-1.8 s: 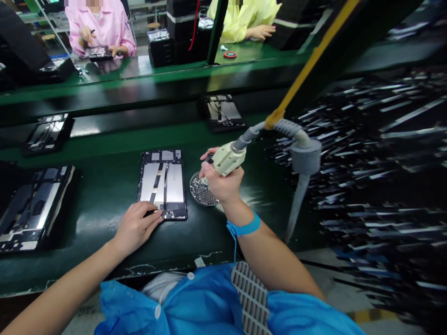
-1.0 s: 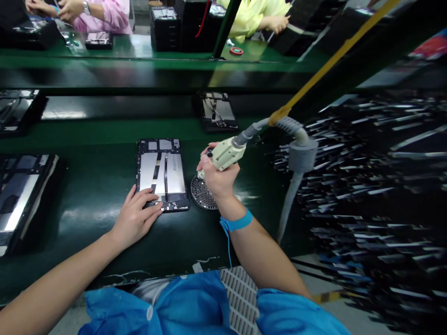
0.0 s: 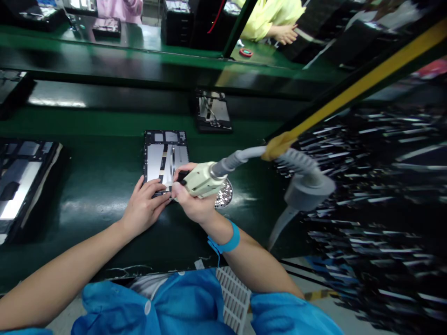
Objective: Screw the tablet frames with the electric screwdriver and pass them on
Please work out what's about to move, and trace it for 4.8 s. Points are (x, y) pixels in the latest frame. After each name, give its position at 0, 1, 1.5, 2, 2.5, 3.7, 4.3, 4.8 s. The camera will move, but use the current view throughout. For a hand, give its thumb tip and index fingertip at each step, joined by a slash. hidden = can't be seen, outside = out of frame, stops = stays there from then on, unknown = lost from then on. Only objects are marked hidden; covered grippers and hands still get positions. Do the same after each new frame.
cream electric screwdriver: (203, 180) (245, 156) (235, 169) (197, 174) (189, 180) (246, 171) (251, 164) (247, 162)
open tablet frame: (166, 164) (175, 166) (166, 166) (160, 164) (163, 166) (96, 96) stops
open tablet frame: (213, 111) (213, 111) (213, 111) (213, 111) (213, 111) (168, 107) (163, 162) (186, 217)
left hand: (166, 200)/(171, 198) (164, 200)/(170, 197) (168, 203)/(171, 192) (168, 202)/(171, 192) (166, 199)/(164, 190) (150, 109)/(143, 108) (133, 155)/(130, 146) (140, 212)/(136, 189)
right hand: (172, 185)/(178, 171) (220, 155)/(228, 147) (202, 166)/(210, 156) (169, 179)/(178, 165) (160, 183)/(165, 173) (219, 169)/(226, 159) (226, 165)/(230, 157) (222, 165)/(225, 156)

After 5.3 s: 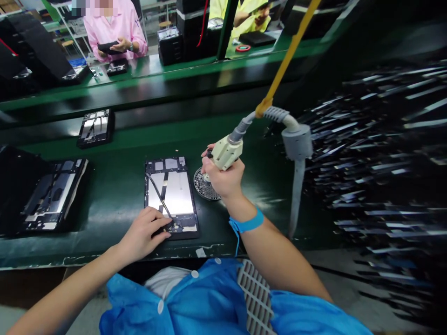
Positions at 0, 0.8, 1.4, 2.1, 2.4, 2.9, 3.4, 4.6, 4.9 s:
cream electric screwdriver: (225, 154) (226, 154) (227, 155) (221, 151) (220, 151) (210, 161) (191, 175) (230, 145) (234, 143)
open tablet frame: (170, 196) (170, 193) (168, 190) (158, 168) (156, 166) (149, 164) (145, 162) (157, 160) (153, 161)
left hand: (170, 233)/(175, 222) (167, 236)/(177, 231) (168, 238)/(175, 227) (169, 209)/(174, 206) (168, 207)/(174, 204) (171, 202)/(176, 200) (170, 202)/(176, 201) (169, 203)/(174, 200) (171, 204)/(174, 195)
right hand: (204, 158)/(208, 150) (204, 159)/(207, 150) (204, 160)/(208, 151) (200, 155)/(205, 147) (199, 154)/(204, 147) (185, 165)/(190, 154) (168, 182)/(172, 169) (208, 147)/(213, 141) (211, 144)/(218, 138)

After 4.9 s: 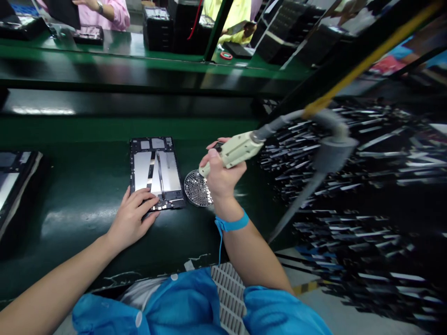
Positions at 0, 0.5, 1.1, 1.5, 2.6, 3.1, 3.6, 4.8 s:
cream electric screwdriver: (236, 151) (181, 185) (169, 192) (209, 170) (225, 159) (219, 162) (221, 160) (223, 161)
open tablet frame: (155, 173) (141, 173) (148, 169) (139, 118) (76, 112) stops
open tablet frame: (10, 188) (10, 188) (10, 188) (10, 188) (10, 188) (10, 188) hidden (163, 207)
left hand: (155, 210)/(159, 200) (156, 212)/(160, 197) (152, 210)/(160, 200) (136, 142)/(135, 135) outside outside unknown
right hand: (211, 149)/(218, 142) (150, 194)/(156, 177) (146, 200)/(148, 188) (185, 171)/(189, 160) (197, 161)/(204, 151) stops

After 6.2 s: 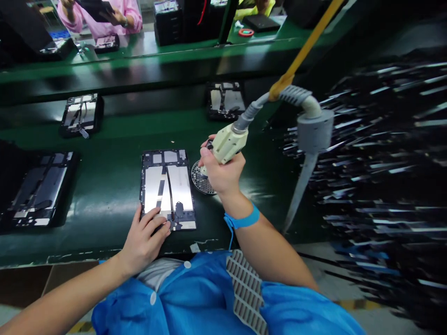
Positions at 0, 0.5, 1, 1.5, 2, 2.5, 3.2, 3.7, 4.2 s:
cream electric screwdriver: (228, 143) (225, 138) (222, 139) (198, 158) (189, 165) (231, 138) (228, 137) (183, 162) (175, 165)
open tablet frame: (167, 189) (162, 162) (159, 162) (155, 158) (154, 157) (155, 156) (152, 156) (147, 157) (143, 154)
left hand: (162, 228)/(172, 224) (166, 198)/(170, 194) (165, 198)/(170, 194) (167, 191)/(171, 188) (166, 191)/(171, 189) (166, 192)/(171, 189) (168, 193)/(170, 186) stops
right hand: (202, 149)/(208, 140) (200, 141)/(205, 135) (198, 141)/(204, 135) (173, 161)/(180, 148) (163, 171)/(168, 160) (202, 140)/(208, 134) (203, 138)/(209, 131) (158, 169)/(164, 158) (154, 173)/(159, 164)

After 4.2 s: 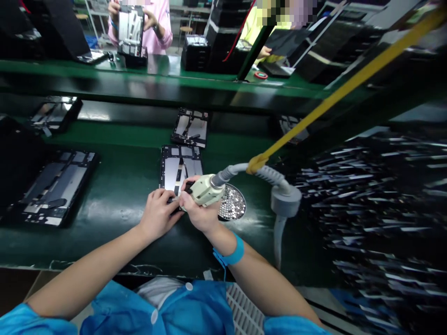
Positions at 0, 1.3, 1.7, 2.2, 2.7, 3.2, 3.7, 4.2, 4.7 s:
cream electric screwdriver: (205, 190) (269, 177) (271, 178) (269, 181) (271, 182) (278, 160) stops
open tablet frame: (181, 175) (101, 118) stops
open tablet frame: (191, 128) (178, 124) (179, 189) (193, 217) (207, 218) (200, 214) (195, 215) (201, 216) (200, 213)
left hand: (181, 211)/(183, 204) (166, 119)/(161, 119) (151, 184)/(150, 173) (156, 244)/(157, 214) (174, 239)/(177, 239) (164, 247)/(162, 219) (164, 247)/(166, 228) (173, 245)/(184, 244) (179, 247)/(189, 243)
right hand: (181, 193)/(187, 185) (225, 177)/(231, 170) (229, 173)/(232, 168) (228, 174)/(230, 169) (229, 175)/(232, 169) (233, 208)/(253, 191) (203, 246)/(200, 225) (206, 242)/(205, 228) (213, 237)/(212, 227)

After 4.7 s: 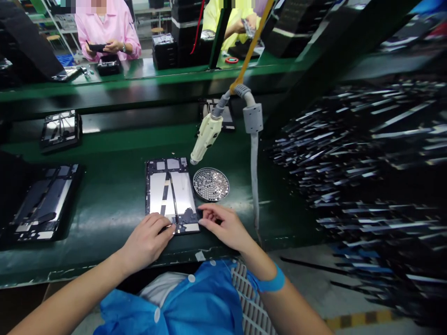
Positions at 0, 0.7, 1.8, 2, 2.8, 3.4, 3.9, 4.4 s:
cream electric screwdriver: (207, 138) (219, 149) (212, 162) (199, 170) (226, 156) (229, 147) (207, 164) (187, 177)
open tablet frame: (170, 195) (168, 171) stops
left hand: (169, 235)/(178, 230) (168, 199)/(174, 196) (170, 200)/(174, 197) (170, 200)/(175, 198) (168, 200)/(174, 198) (167, 201)/(173, 198) (172, 204)/(172, 192) (170, 203)/(173, 193)
right hand: (199, 220)/(198, 211) (199, 153)/(201, 150) (186, 165)/(189, 156) (172, 176)/(175, 165) (197, 159)/(201, 151) (208, 149)/(213, 142) (180, 165)/(184, 155) (161, 182)/(165, 171)

